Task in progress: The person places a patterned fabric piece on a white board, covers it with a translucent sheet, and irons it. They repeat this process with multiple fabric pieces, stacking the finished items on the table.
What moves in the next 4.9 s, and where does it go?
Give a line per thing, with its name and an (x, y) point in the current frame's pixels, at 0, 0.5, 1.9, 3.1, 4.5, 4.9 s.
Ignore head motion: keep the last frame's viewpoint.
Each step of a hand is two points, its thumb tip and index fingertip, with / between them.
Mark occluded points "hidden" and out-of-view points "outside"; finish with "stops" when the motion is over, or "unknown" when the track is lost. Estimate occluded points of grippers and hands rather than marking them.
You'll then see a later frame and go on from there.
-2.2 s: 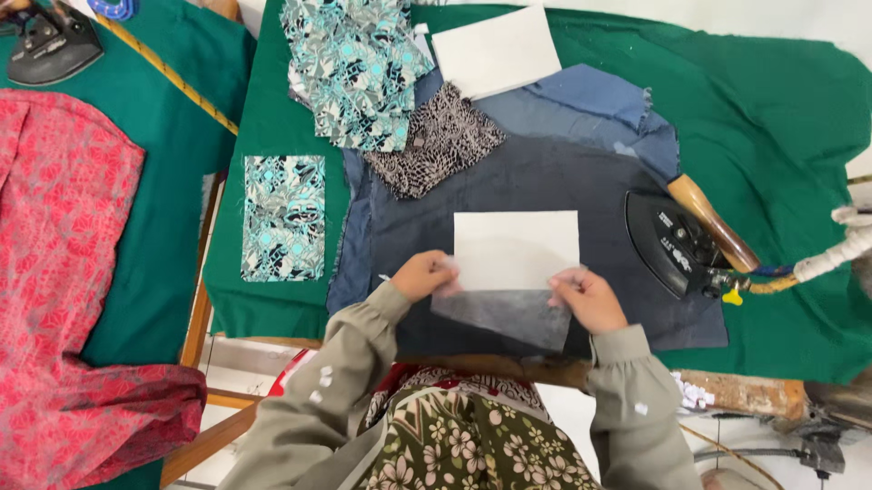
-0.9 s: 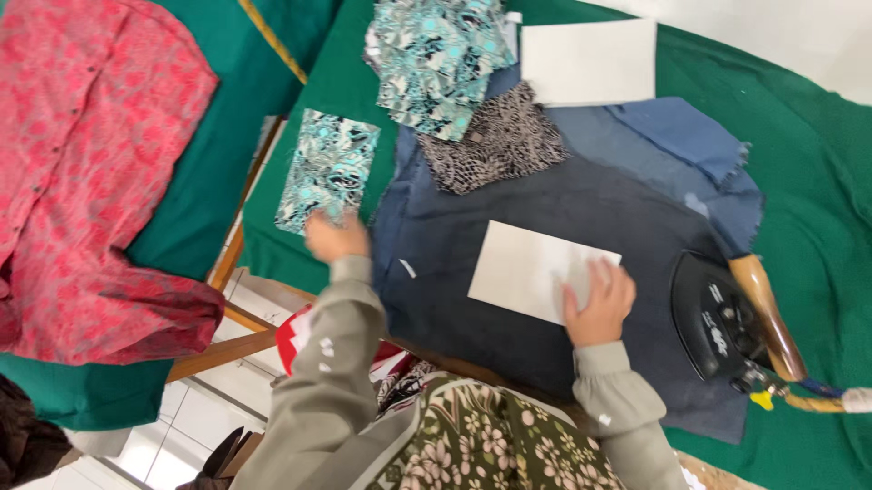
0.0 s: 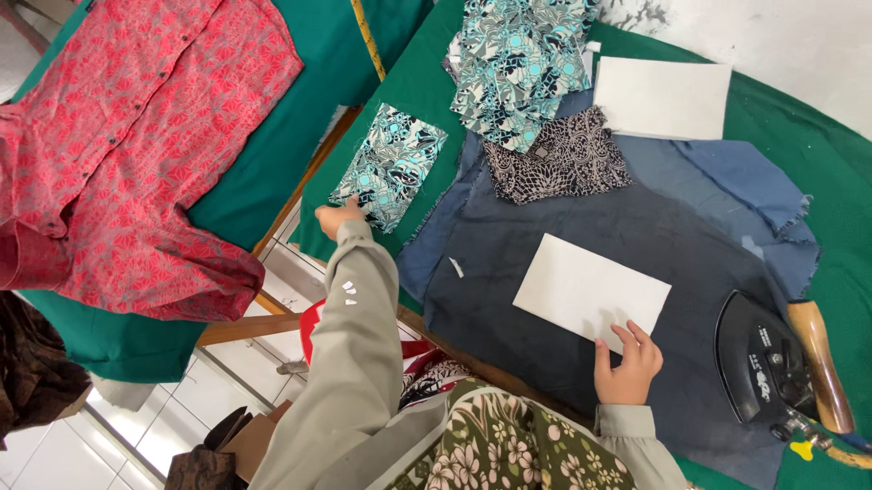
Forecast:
teal patterned fabric piece: (388, 167) (388, 170) (540, 355) (531, 358) (592, 297) (589, 298)
left hand: (354, 197)/(329, 209) (355, 174)/(346, 161) (521, 310)/(527, 307) (515, 378)/(521, 362) (549, 251)/(539, 247) (552, 247)/(536, 243)
right hand: (598, 342)/(614, 328) (606, 342)/(620, 329) (621, 360)/(618, 353) (547, 324)/(564, 283) (648, 307)/(659, 309) (644, 310)/(654, 312)

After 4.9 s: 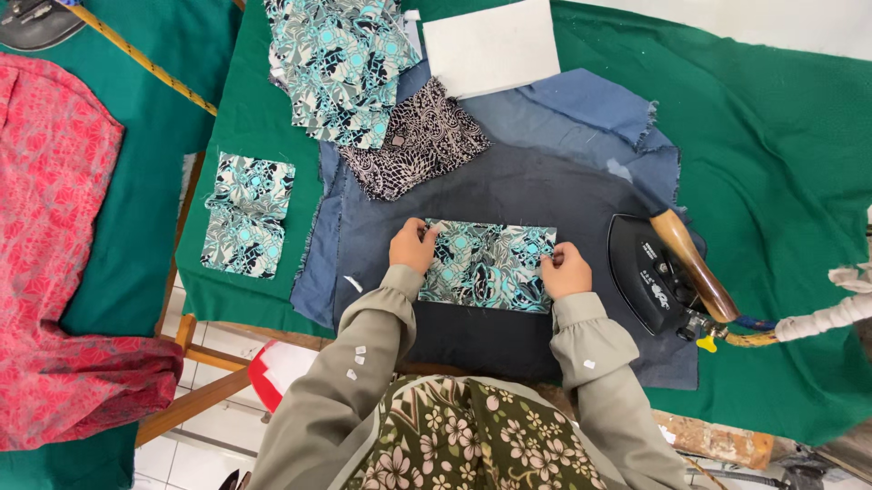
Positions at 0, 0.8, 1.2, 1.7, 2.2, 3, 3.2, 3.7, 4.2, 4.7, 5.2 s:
white rectangular board: (490, 48) (490, 48) (490, 48) (500, 33) (511, 150) (497, 265) (490, 260) stops
left hand: (437, 228)/(423, 228) (428, 241)/(418, 229) (455, 90)/(439, 72) (459, 47)/(435, 39) (445, 161)/(434, 145) (443, 258)/(428, 250) (323, 238)/(303, 239) (242, 260)/(229, 270) (322, 339)/(311, 340) (321, 340)/(310, 350) (298, 377)/(302, 374)
right hand: (543, 257)/(554, 256) (495, 279)/(507, 248) (469, 292)/(480, 257) (475, 282)/(485, 249) (569, 270)/(601, 237) (555, 276)/(563, 270) (558, 283)/(576, 273) (521, 292)/(532, 276) (475, 297)/(479, 277) (478, 297)/(486, 277) (474, 305)/(477, 289)

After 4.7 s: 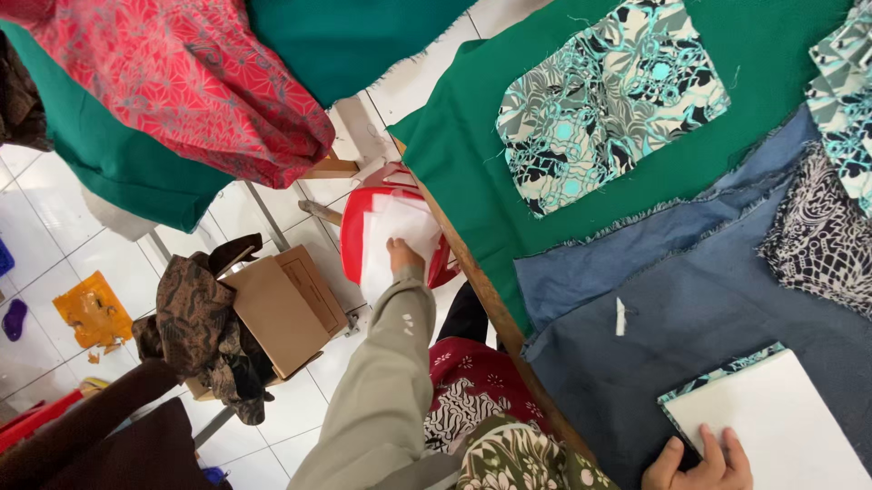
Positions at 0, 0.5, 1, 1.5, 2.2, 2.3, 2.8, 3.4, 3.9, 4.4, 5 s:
translucent interfacing sheet: (399, 245) (401, 259) (360, 290) (634, 465) (633, 303) (634, 296) (602, 304) (608, 371) (472, 387) (363, 390) (379, 289)
left hand: (426, 247)/(407, 244) (383, 262)/(386, 262) (355, 273)/(351, 261) (627, 450)/(609, 432) (612, 207)/(584, 201) (596, 227)/(579, 214) (564, 246)/(558, 237) (628, 344)/(655, 297) (454, 386)/(451, 377) (354, 404)/(360, 398) (371, 294)/(376, 284)
right hand: (678, 438)/(709, 432) (671, 445)/(693, 437) (664, 440)/(713, 437) (678, 477)/(692, 481) (664, 408)/(684, 397) (623, 379)/(663, 359) (630, 364)/(645, 354) (658, 356)/(664, 352) (545, 392)/(544, 382) (441, 240)/(451, 242) (419, 271)/(428, 267)

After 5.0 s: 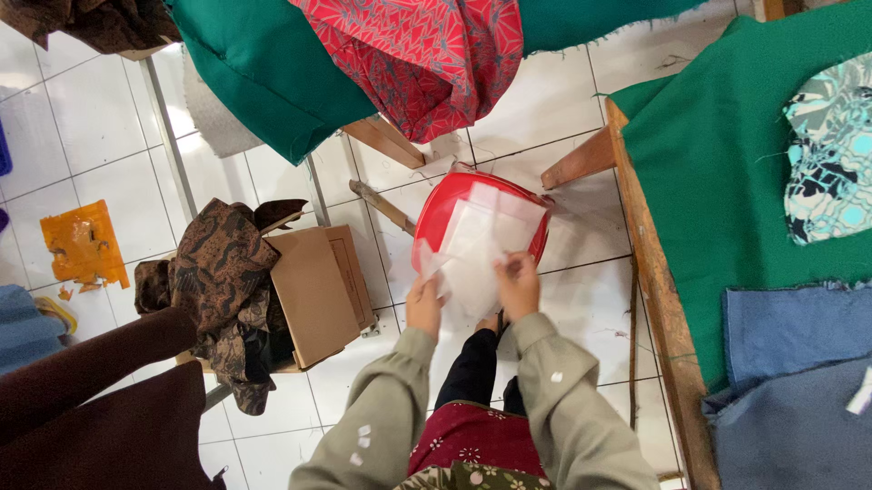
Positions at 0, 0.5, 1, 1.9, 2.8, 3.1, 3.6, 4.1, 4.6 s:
translucent interfacing sheet: (443, 276) (402, 292) (374, 308) (451, 304) hidden hidden hidden hidden hidden
translucent interfacing sheet: hidden hidden hidden hidden (487, 232) (490, 233) (502, 258) (566, 338) (708, 471)
left hand: (431, 280)/(436, 270) (388, 311)/(385, 305) (372, 327)/(371, 319) (421, 264)/(455, 290) (457, 248)/(454, 247) (468, 262)/(471, 243) (481, 270)/(476, 227) (494, 256)/(492, 231) (717, 384)/(721, 382)
right hand: (496, 265)/(507, 263) (491, 254)/(492, 246) (505, 247)/(511, 239) (506, 279)/(515, 278) (470, 255)/(474, 248) (479, 252)/(479, 258) (511, 300)/(509, 303) (568, 350)/(565, 339) outside

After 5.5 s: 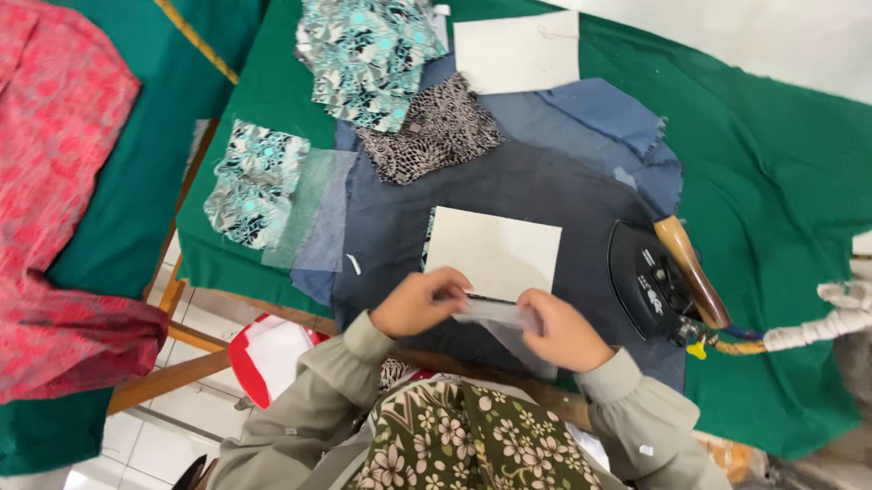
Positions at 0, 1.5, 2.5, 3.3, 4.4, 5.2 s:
teal patterned fabric piece: (258, 184) (258, 184) (255, 192) (336, 215) (489, 260) (494, 257)
translucent interfacing sheet: (504, 327) (498, 263) (497, 261) (497, 261) hidden hidden
left hand: (462, 304)/(468, 285) (441, 237)/(421, 218) (213, 219)/(190, 225) (398, 282)/(424, 264) (435, 230)/(427, 229) (434, 248)/(416, 242)
right hand: (530, 330)/(524, 309) (549, 272)/(572, 252) (464, 294)/(467, 268) (445, 311)/(480, 262) (548, 249)/(557, 250) (547, 258)/(564, 255)

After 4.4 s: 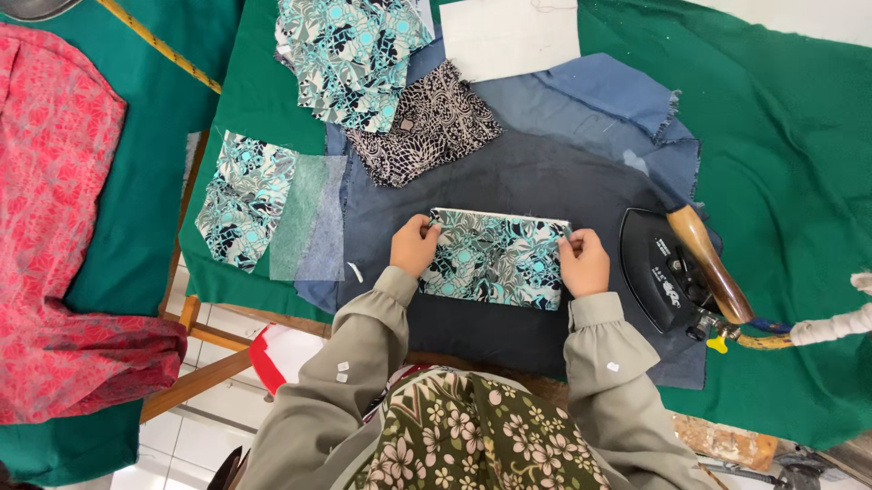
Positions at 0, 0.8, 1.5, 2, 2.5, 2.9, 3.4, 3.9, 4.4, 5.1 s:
white rectangular board with thread mark: (510, 35) (510, 35) (510, 35) (524, 26) (508, 197) (501, 261) (500, 263) (488, 264) stops
translucent interfacing sheet: (309, 218) (309, 218) (309, 218) (309, 218) (309, 218) (309, 218) (309, 218) (309, 218) (309, 230) (294, 202)
left hand: (438, 227)/(430, 225) (437, 246)/(418, 241) (470, 186)/(459, 167) (486, 34)/(473, 22) (432, 195)/(434, 189) (440, 258)/(436, 253) (464, 275)/(464, 261) (344, 279)/(324, 276) (301, 262)/(291, 269) (327, 234)/(313, 230)
right hand: (560, 240)/(570, 241) (559, 250)/(578, 246) (494, 269)/(499, 234) (494, 267)/(498, 232) (590, 248)/(574, 229) (556, 279)/(569, 272) (533, 254)/(538, 252) (572, 436)/(573, 432) (515, 373)/(516, 355) (479, 330)/(483, 314)

